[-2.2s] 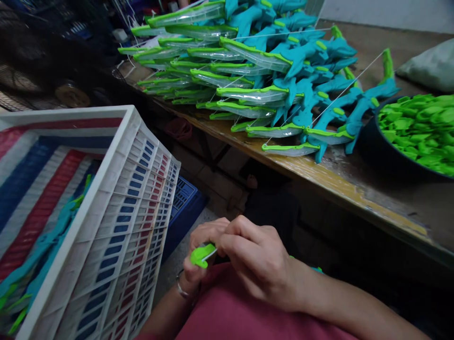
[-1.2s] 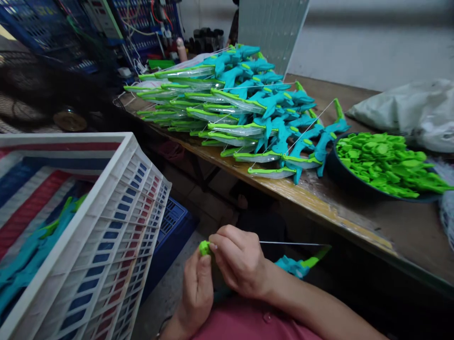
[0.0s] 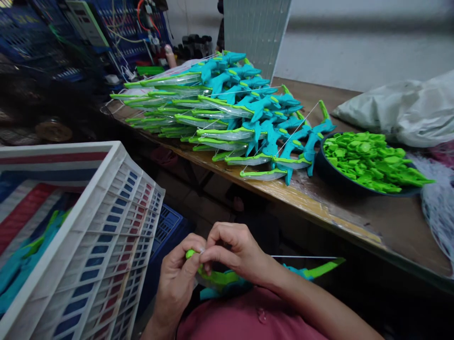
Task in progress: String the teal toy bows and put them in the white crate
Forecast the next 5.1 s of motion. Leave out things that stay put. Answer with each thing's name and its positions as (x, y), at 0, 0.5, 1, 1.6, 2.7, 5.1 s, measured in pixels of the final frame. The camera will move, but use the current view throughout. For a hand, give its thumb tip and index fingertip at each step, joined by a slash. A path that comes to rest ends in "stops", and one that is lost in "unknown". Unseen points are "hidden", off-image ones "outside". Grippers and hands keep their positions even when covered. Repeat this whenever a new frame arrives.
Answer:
teal and green toy bow: (248, 281) (251, 283) (251, 278) (263, 274) (284, 280) hidden
white bow string: (280, 256) (278, 258) (271, 254) (262, 253) (288, 262) hidden
left hand: (200, 251)/(205, 257) (199, 248)/(202, 258) (200, 246)/(202, 253) (197, 243)/(201, 255) (205, 238)/(207, 256) unknown
right hand: (201, 258)/(210, 256) (205, 253)/(207, 260) (204, 243)/(207, 251) (209, 248)/(207, 255) (226, 259)/(229, 270) (224, 264)/(229, 263)

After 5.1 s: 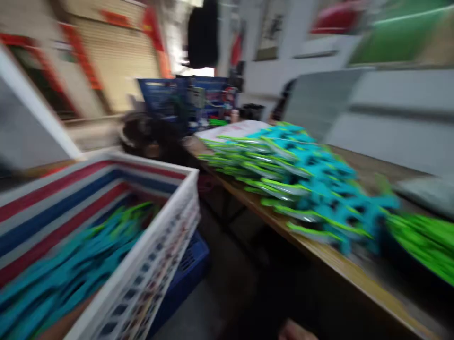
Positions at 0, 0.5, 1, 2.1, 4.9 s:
teal and green toy bow: hidden hidden (304, 270) outside hidden
right hand: (270, 322)/(274, 324) (401, 263)/(403, 268) (405, 242)/(408, 245) (391, 322)/(390, 311) (401, 237)/(410, 244)

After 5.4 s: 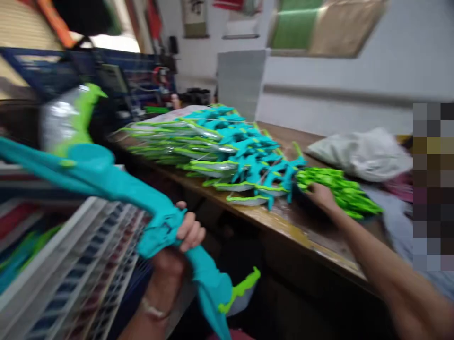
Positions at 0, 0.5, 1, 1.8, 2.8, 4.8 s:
teal and green toy bow: hidden (171, 263) (194, 276) (199, 283) (208, 280) (195, 264)
small green plastic cap: hidden (307, 185) (214, 260) (204, 290) (214, 276) hidden
right hand: (312, 169)/(306, 170) (299, 178)/(304, 185) (219, 260)/(221, 254) (203, 300)/(203, 287) (197, 305)/(212, 281) (267, 271)/(268, 281)

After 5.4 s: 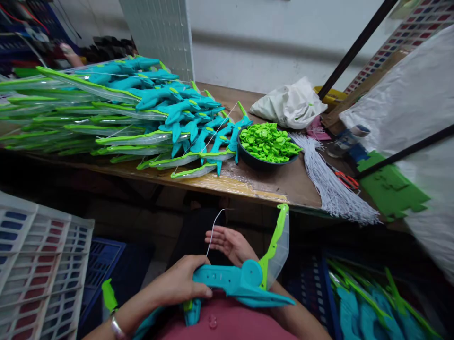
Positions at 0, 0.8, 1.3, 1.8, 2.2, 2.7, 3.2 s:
teal and green toy bow: (190, 288) (181, 270) (190, 269) stops
white bow string: (211, 236) (253, 232) (248, 223) (247, 227) (246, 230) stops
left hand: (208, 294)/(208, 276) (179, 274)/(184, 266) (183, 277)/(188, 271) stops
right hand: (224, 231)/(212, 229) (268, 205)/(266, 203) (251, 197)/(249, 196) unknown

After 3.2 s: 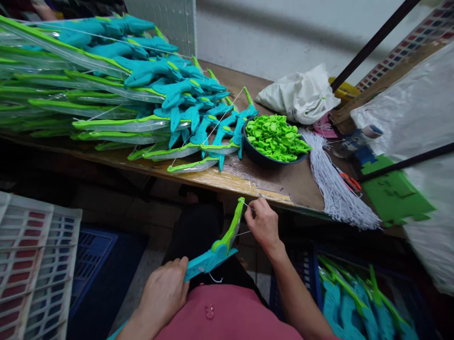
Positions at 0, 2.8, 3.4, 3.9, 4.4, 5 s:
teal and green toy bow: (189, 271) (158, 320) (172, 318) (163, 315) (150, 325) (147, 327)
white bow string: (245, 232) outside (171, 315) (149, 290) (169, 272) (153, 286)
right hand: (251, 206)/(249, 211) outside outside outside outside outside

